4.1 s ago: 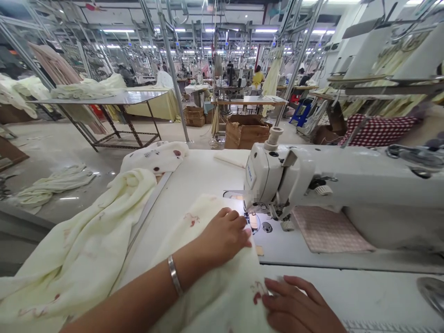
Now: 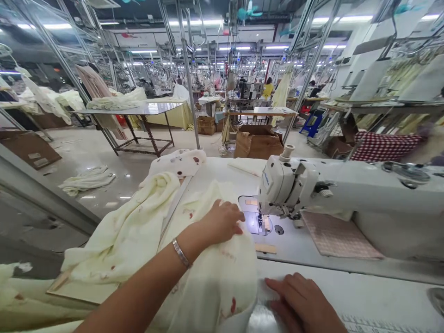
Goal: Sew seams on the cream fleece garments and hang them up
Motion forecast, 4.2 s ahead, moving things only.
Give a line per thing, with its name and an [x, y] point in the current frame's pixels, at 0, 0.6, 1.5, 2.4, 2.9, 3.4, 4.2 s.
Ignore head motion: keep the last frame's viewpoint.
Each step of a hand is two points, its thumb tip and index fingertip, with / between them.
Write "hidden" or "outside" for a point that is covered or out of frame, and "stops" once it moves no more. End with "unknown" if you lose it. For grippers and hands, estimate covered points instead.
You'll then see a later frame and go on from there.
cream fleece garment with pink prints: [212, 268] [214, 264] [201, 249] [216, 235] [215, 228] [217, 229] [180, 235]
left hand: [239, 228]/[241, 222] [243, 233]/[242, 237] [247, 252]/[250, 251] [259, 242]/[263, 236] [255, 221]/[256, 220] [266, 258]/[271, 244] [231, 257]/[235, 253]

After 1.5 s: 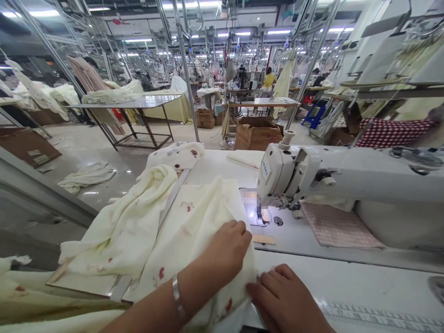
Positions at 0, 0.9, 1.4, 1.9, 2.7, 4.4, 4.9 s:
cream fleece garment with pink prints: [198, 240] [214, 227] [212, 220] [214, 220] [176, 228] [185, 228] [188, 221]
left hand: [245, 243]/[248, 242] [256, 233]/[261, 227] [253, 212]/[254, 211] [265, 249]/[269, 235] [229, 248]/[232, 244] [260, 242]/[262, 230] [257, 234]/[260, 223]
right hand: [263, 290]/[248, 288] [277, 259]/[269, 262] [270, 231]/[265, 234] [203, 283]/[188, 258] [256, 253]/[257, 254] [277, 214]/[277, 218] unknown

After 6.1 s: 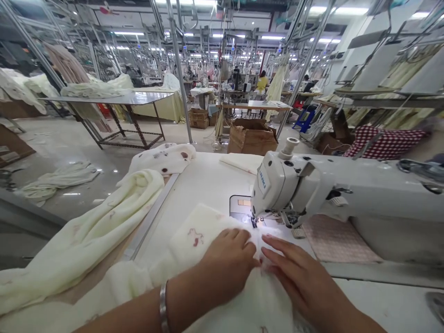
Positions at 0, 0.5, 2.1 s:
cream fleece garment with pink prints: [208, 277] [218, 291] [203, 250]
left hand: [256, 263]/[253, 254] [252, 259]/[256, 243] [234, 238]/[231, 213]
right hand: [281, 263]/[266, 248] [266, 271]/[258, 241] unknown

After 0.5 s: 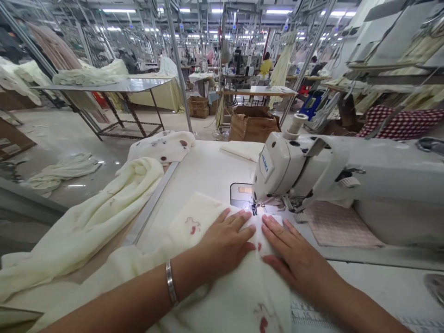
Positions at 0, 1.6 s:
cream fleece garment with pink prints: [219, 273] [203, 235]
left hand: [252, 243]/[256, 228] [234, 224]/[231, 200]

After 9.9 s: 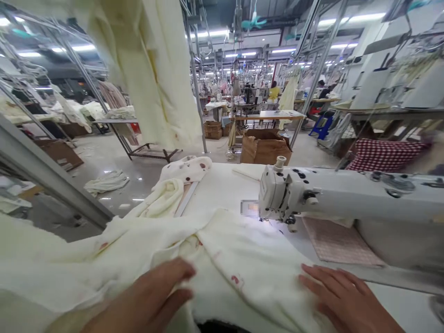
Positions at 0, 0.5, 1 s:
cream fleece garment with pink prints: [222, 264] [203, 267] hidden
left hand: [186, 283]/[190, 270] [190, 242]/[197, 225] unknown

